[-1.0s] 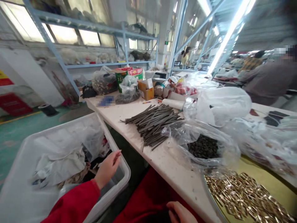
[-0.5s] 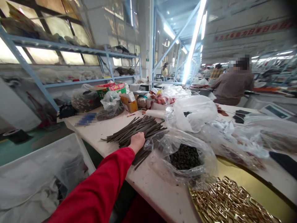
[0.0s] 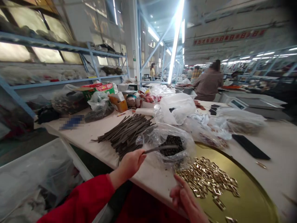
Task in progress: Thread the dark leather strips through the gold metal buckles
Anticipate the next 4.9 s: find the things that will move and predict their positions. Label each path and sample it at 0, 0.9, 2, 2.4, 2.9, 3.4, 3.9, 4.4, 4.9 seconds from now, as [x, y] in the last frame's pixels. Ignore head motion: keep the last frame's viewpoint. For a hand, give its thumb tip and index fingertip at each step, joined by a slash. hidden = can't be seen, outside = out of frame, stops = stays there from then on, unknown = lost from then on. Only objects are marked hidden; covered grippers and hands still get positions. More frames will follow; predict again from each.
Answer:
dark leather strip: [151, 151] [154, 176] [160, 195] [167, 182] [167, 181] [170, 181] [171, 183] [171, 186] [174, 186]
small dark leather loop: hidden hidden [175, 173] [175, 176] [175, 176] [174, 177] [177, 181] [175, 184] [174, 186]
left hand: [144, 155]/[146, 154] [159, 171]/[164, 167] [166, 189]/[173, 186] [166, 184]/[171, 191] [167, 184]/[169, 192] [170, 183]/[172, 192] [170, 186]/[172, 196] [174, 187]/[177, 196] [173, 187]/[176, 185]

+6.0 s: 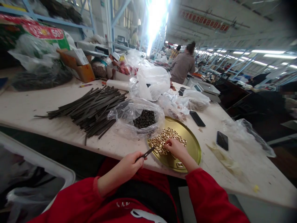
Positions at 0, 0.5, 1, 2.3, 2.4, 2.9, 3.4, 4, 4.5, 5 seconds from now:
dark leather strip: [142, 157] [143, 155] [144, 146] [139, 149] [138, 149] [138, 146] [140, 149] [139, 154] [139, 151] [141, 153]
gold metal buckle: hidden [165, 146] [152, 145] [146, 152] [146, 151] [145, 150] [149, 151] [146, 153] [148, 147] [151, 148]
left hand: [144, 159]/[146, 164] [144, 158]/[146, 163] [150, 148]/[148, 152] [145, 151]/[146, 154] [144, 151]/[145, 153] [143, 149]/[142, 153] [142, 151]/[144, 153] [146, 154]/[145, 158] [144, 149]/[144, 155] [140, 154]/[139, 162]
right hand: [166, 145]/[167, 145] [166, 146]/[167, 146] [152, 143]/[152, 143] [145, 153]/[143, 145] [144, 154]/[143, 145] [143, 154]/[141, 153] [150, 149]/[149, 145] [148, 151]/[149, 148] [149, 149]/[150, 147] [152, 149]/[152, 145]

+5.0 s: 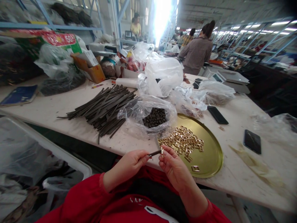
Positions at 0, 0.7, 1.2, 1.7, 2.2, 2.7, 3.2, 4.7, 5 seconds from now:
dark leather strip: [151, 155] [146, 162] [148, 160] [150, 160] [149, 165] [149, 168] [157, 172] [150, 166] [150, 164]
gold metal buckle: [162, 151] [151, 162] [154, 161] [155, 161] [155, 164] [156, 169] [160, 172] [153, 163] [155, 161]
left hand: [150, 157]/[149, 165] [152, 163]/[151, 166] [152, 161]/[150, 164] [154, 160]/[151, 164] [154, 167]/[153, 169] [154, 172]/[155, 173] [159, 175]/[157, 175] [151, 171]/[159, 164] [153, 166]/[158, 152]
right hand: [163, 152]/[163, 147] [153, 160]/[154, 162] [158, 164]/[156, 162] [161, 158]/[156, 158] [156, 167]/[160, 167] [158, 181]/[158, 174] [161, 174]/[166, 174] [159, 171]/[153, 165] [159, 165]/[156, 163]

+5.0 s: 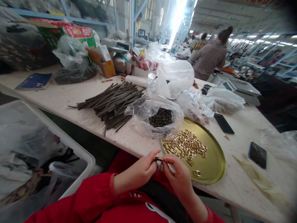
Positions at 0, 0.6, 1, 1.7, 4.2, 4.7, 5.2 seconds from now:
dark leather strip: [155, 161] [153, 148] [150, 140] [150, 139] [153, 159] [157, 158] [161, 157]
small dark leather loop: hidden hidden hidden [157, 137] [160, 158] [161, 161] [162, 165]
left hand: [157, 163]/[163, 151] [157, 149]/[161, 150] [155, 138]/[154, 142] [152, 139]/[153, 142] [156, 162]/[158, 160] [157, 168]/[157, 167] [159, 167]/[159, 160]
right hand: [163, 163]/[161, 162] [158, 144]/[160, 143] [165, 119]/[162, 118] [158, 138]/[159, 139] [164, 155]/[160, 154] unknown

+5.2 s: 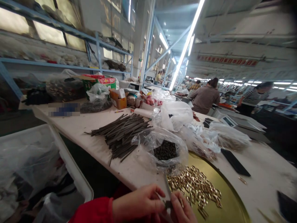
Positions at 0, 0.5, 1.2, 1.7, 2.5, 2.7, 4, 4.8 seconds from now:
dark leather strip: [168, 193] [164, 203] [164, 210] [165, 219] outside outside [143, 170] [142, 174]
dark leather strip: hidden hidden hidden hidden hidden hidden [110, 189] [148, 192]
gold metal buckle: hidden hidden hidden [181, 221] outside outside [168, 176] [168, 179]
small dark leather loop: [168, 204] [168, 204] [169, 211] [168, 218] outside [166, 217] [162, 175] [161, 178]
left hand: [166, 205]/[166, 198] [166, 204]/[165, 203] [170, 212]/[169, 209] [168, 217]/outside outside outside [138, 150]/[139, 150] unknown
right hand: [172, 193]/[170, 205] [170, 196]/[172, 206] [171, 203]/[173, 212] [171, 214]/[173, 220] [172, 222]/outside [169, 222]/[164, 222] [166, 178]/[166, 170] [146, 192]/[148, 200]

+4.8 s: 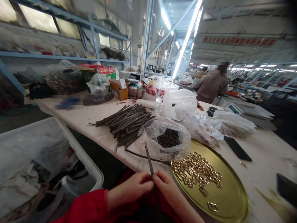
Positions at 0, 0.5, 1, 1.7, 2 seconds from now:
dark leather strip: [153, 176] [142, 162] [127, 166] [126, 173] [134, 169]
small dark leather loop: hidden hidden hidden [167, 142] [158, 154]
right hand: [151, 176]/[153, 183] [168, 147]/[167, 148] [168, 141]/[168, 138] [166, 140]/[169, 141] [159, 149]/[159, 152]

